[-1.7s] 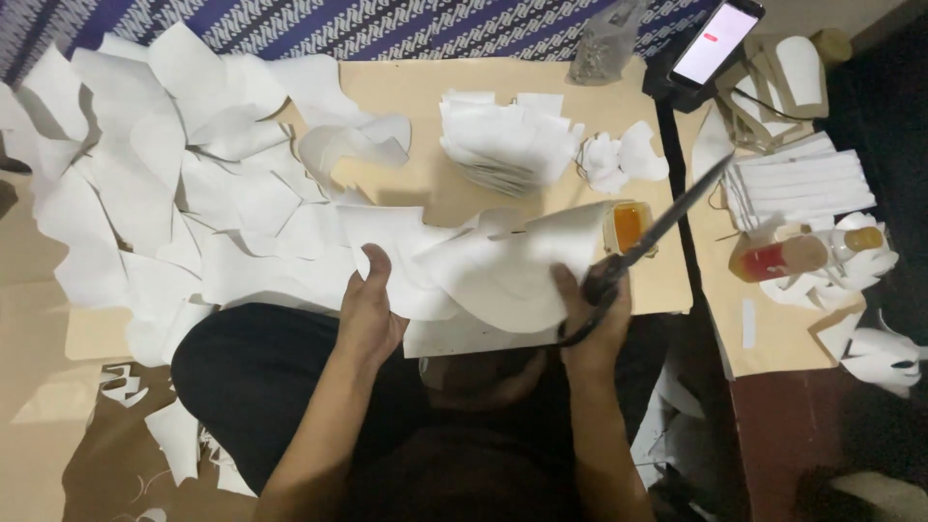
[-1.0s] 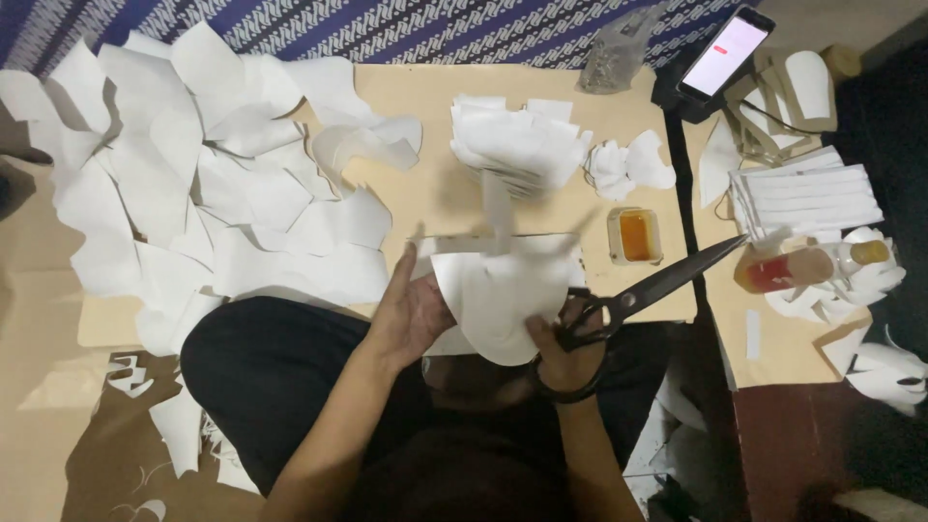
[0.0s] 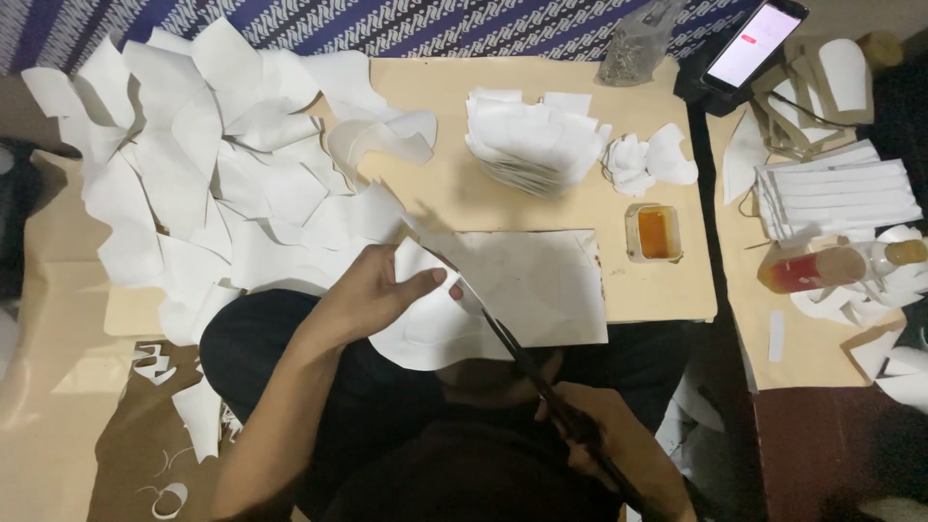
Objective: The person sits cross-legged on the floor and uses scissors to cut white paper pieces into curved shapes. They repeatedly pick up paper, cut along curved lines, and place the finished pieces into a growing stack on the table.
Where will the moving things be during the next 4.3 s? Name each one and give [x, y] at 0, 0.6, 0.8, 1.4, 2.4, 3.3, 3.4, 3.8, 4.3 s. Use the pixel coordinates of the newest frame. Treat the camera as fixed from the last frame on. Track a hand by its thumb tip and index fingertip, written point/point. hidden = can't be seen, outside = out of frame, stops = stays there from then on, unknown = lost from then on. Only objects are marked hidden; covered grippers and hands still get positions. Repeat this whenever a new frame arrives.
large black scissors: [534, 377] [537, 385] [536, 391] [539, 401] [554, 343] [561, 257] [528, 258] [595, 271] [583, 267]
curved white paper piece: [432, 319] [440, 331] [447, 328] [458, 356] [454, 332] [470, 288] [465, 293] [491, 236] [535, 126]
left hand: [442, 269]/[439, 246] [456, 297]/[463, 287] [463, 329]/[478, 297] [471, 341]/[486, 330] [466, 296]/[455, 291] [391, 222]/[420, 244] [429, 249]/[426, 255] [481, 216]/[451, 197] [460, 163]/[453, 153]
right hand: [555, 439]/[538, 427] [535, 397]/[528, 410] [532, 416]/[533, 421] [574, 448]/[534, 424] [557, 386]/[579, 424] [521, 266]/[551, 262] [509, 279]/[533, 274] [564, 284]/[595, 287] [563, 287]/[596, 291]

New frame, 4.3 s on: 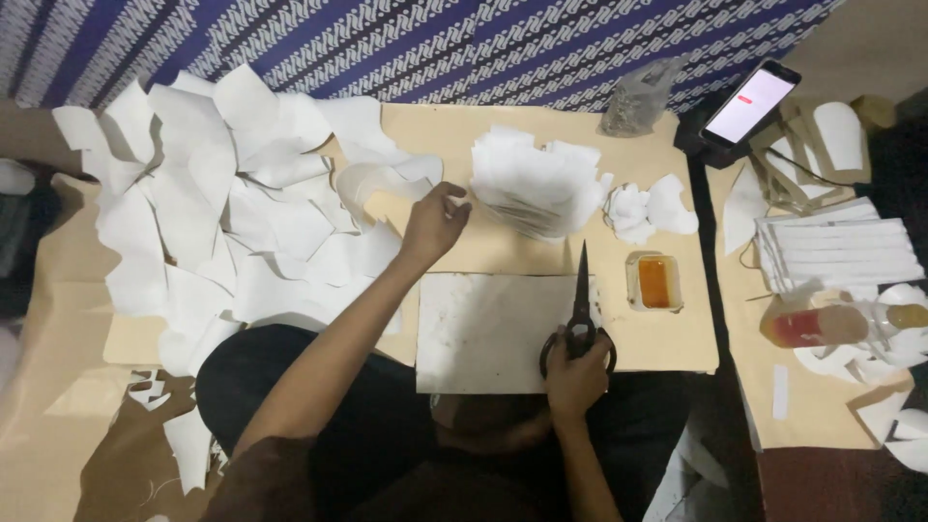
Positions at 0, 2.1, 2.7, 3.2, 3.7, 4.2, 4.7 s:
large black scissors: [581, 312] [574, 315] [552, 328] [591, 342] [517, 303] [540, 353] [508, 427]
curved white paper piece: hidden hidden [508, 363] [489, 369] [470, 335] [471, 374] [434, 390]
curved white paper piece: hidden hidden [439, 339] [431, 327] [455, 314] [450, 324] [454, 328]
long chain of white paper pieces: [215, 191] [292, 122] [315, 175] stops
left hand: [463, 206]/[457, 195] outside [447, 291]/[491, 287] [375, 286]/[431, 294] [464, 342]/[469, 320] [459, 343]/[459, 336] [440, 354]/[447, 341]
right hand: [561, 331]/[594, 337] [557, 329]/[583, 331] [495, 376]/[516, 333] [522, 383]/[560, 362] [483, 335]/[513, 319] [501, 370]/[515, 363] [538, 459]/[505, 474]

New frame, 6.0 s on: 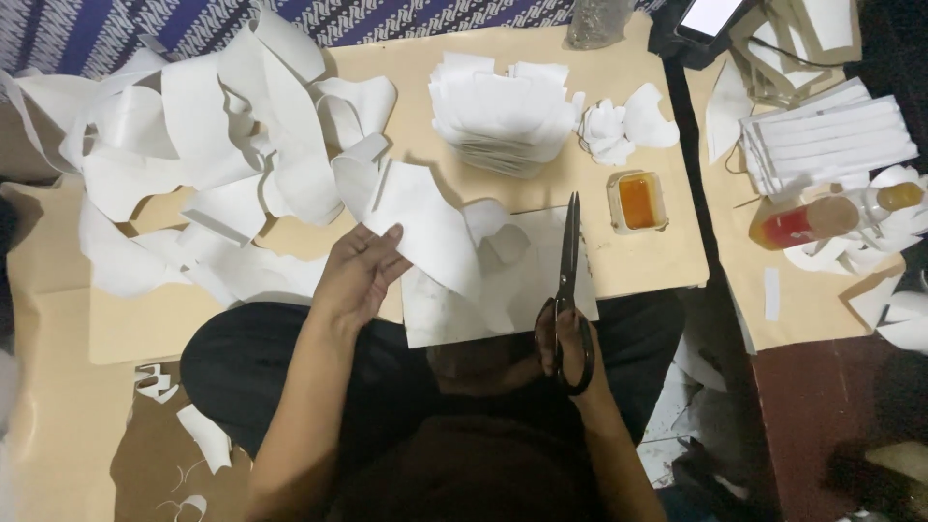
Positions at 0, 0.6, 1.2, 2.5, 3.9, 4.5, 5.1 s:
large black scissors: [566, 290] [628, 283] [634, 252] [497, 272] [513, 367] [530, 366] [563, 291]
curved white paper piece: [428, 225] [530, 262] [473, 230] [501, 126] stops
curved white paper piece: [490, 235] [490, 235] hidden [416, 343] [429, 336] [441, 336] [466, 322]
curved white paper piece: hidden hidden hidden [444, 243] [453, 264] [474, 277] [474, 277]
left hand: [400, 223]/[402, 215] [457, 273]/[483, 261] [395, 237]/[435, 232] [404, 244]/[415, 225] [448, 306]/[451, 301] [460, 314]/[466, 300] [338, 224]/[394, 232]
right hand: [569, 307]/[537, 334] [608, 292]/[584, 263] [561, 249]/[581, 251] [444, 324]/[475, 270] [526, 398]/[509, 403] [529, 394]/[526, 388] [511, 357]/[532, 319]

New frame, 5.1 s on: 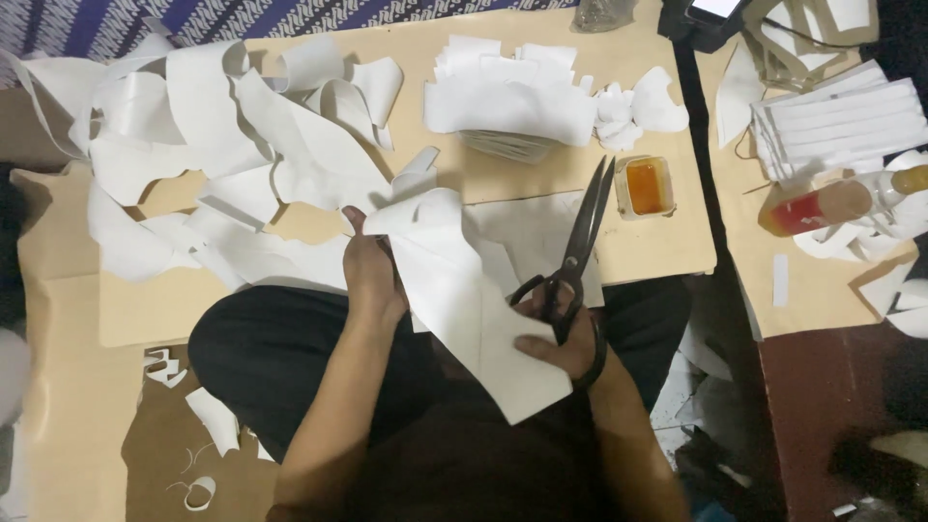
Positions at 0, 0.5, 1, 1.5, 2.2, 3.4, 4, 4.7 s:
large black scissors: [568, 276] [606, 235] [680, 208] [657, 300] [606, 299] [498, 332] [481, 341] [509, 329]
curved white paper piece: [471, 304] [478, 266] [500, 252] [476, 120] [508, 105] stops
curved white paper piece: [490, 264] [490, 264] [490, 264] [490, 264] [450, 243] [420, 329] [394, 341] [414, 337]
left hand: [344, 206]/[399, 216] [398, 218]/[442, 221] [432, 240]/[460, 221] [445, 119]/[477, 129] [414, 216]/[386, 228] [416, 298]/[412, 308] [397, 305]/[408, 301] [405, 305]/[417, 299]
right hand: [516, 341]/[537, 304] [565, 290]/[585, 263] [589, 246]/[631, 233] [602, 311]/[595, 303] [560, 315]/[580, 316] [503, 345]/[490, 351] [484, 356]/[485, 365] [492, 349]/[530, 371]

